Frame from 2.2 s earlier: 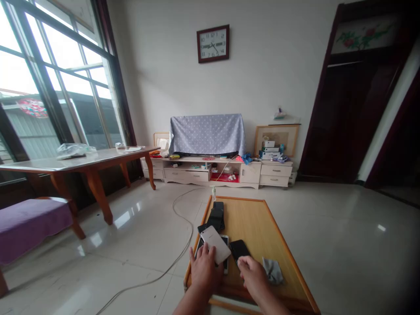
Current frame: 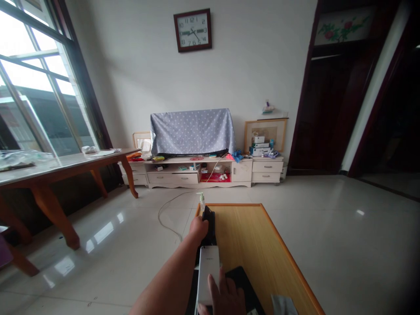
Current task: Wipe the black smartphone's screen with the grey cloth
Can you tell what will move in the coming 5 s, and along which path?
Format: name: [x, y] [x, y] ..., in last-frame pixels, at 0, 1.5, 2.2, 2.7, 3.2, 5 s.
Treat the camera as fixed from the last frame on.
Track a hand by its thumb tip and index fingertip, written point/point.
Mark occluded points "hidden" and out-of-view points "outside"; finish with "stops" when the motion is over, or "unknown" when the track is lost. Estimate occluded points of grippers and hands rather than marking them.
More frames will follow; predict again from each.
black smartphone with white sticker: [245, 287] [245, 287] [245, 287] [245, 287] [247, 310] outside
pale pink smartphone: [209, 273] [205, 270] [212, 260] [200, 267] stops
plain black phone: hidden [189, 259] [197, 247] stops
left hand: [210, 222]/[205, 222] [179, 272]/[177, 262] [191, 258]/[188, 244] [178, 284]/[178, 268] outside outside
right hand: [200, 305]/[210, 277] [220, 305]/[220, 281] [216, 287]/[217, 265] outside/[213, 286] outside outside

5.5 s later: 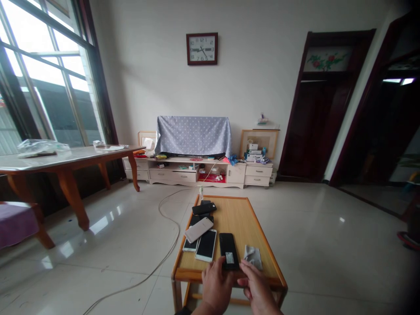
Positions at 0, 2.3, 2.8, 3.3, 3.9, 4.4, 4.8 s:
black smartphone with white sticker: [228, 251] [234, 250] [239, 248] stops
left hand: [227, 275]/[224, 259] [235, 267]/[226, 248] [234, 264]/[232, 248] [236, 262]/[231, 247] [238, 261]/[231, 246] [238, 259]/[229, 247] [239, 263]/[230, 247]

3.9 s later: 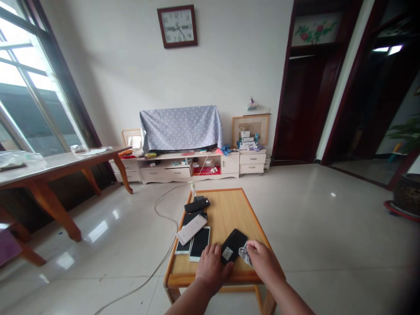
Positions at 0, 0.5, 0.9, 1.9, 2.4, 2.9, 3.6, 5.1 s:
grey cloth: [245, 254] [244, 252] [244, 251] [239, 246] [238, 246] [229, 247] [233, 235] [242, 231]
right hand: [250, 246]/[246, 246] [246, 250]/[243, 242] [245, 252]/[243, 244] [244, 241]/[239, 241] [238, 255]/[232, 243] [229, 258]/[226, 244] [232, 243]/[230, 235] [239, 239]/[239, 230]

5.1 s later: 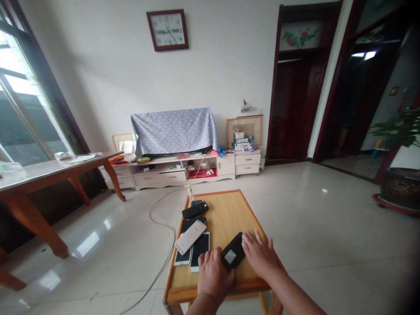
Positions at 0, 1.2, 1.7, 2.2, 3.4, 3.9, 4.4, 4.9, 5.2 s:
grey cloth: [245, 236] hidden hidden [228, 250] hidden [227, 249] [223, 251] [238, 232] [223, 250]

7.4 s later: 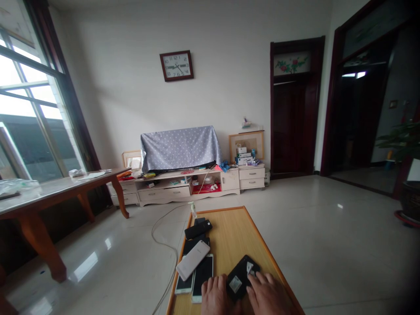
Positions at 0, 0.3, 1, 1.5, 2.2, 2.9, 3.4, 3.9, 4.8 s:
grey cloth: [251, 269] [248, 273] [240, 283] [232, 279] [237, 281] [237, 279] [235, 268] [238, 260] [248, 266]
left hand: [238, 306]/[229, 283] [238, 301]/[229, 284] [237, 305]/[230, 287] [232, 296]/[229, 286] [228, 293]/[227, 279] [225, 292]/[225, 276] [227, 292]/[221, 269] [234, 298]/[224, 273] [232, 296]/[226, 279]

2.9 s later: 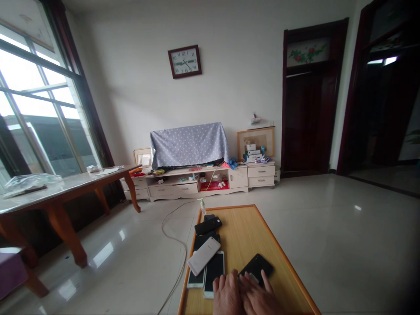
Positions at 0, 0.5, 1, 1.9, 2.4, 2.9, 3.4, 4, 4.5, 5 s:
grey cloth: [251, 277] [249, 267] [251, 259] [262, 265] hidden hidden hidden [250, 265] [252, 255] [256, 267]
left hand: [239, 290]/[238, 274] [241, 290]/[233, 267] [249, 297]/[237, 270] [246, 294]/[239, 277] [247, 295]/[241, 280] [243, 292]/[240, 280] [243, 292]/[238, 276] [245, 298]/[237, 275] [247, 301]/[238, 277] [250, 301]/[240, 278]
right hand: [242, 295]/[233, 282] [241, 284]/[232, 274] [251, 274]/[247, 262] [260, 277]/[258, 268] unknown

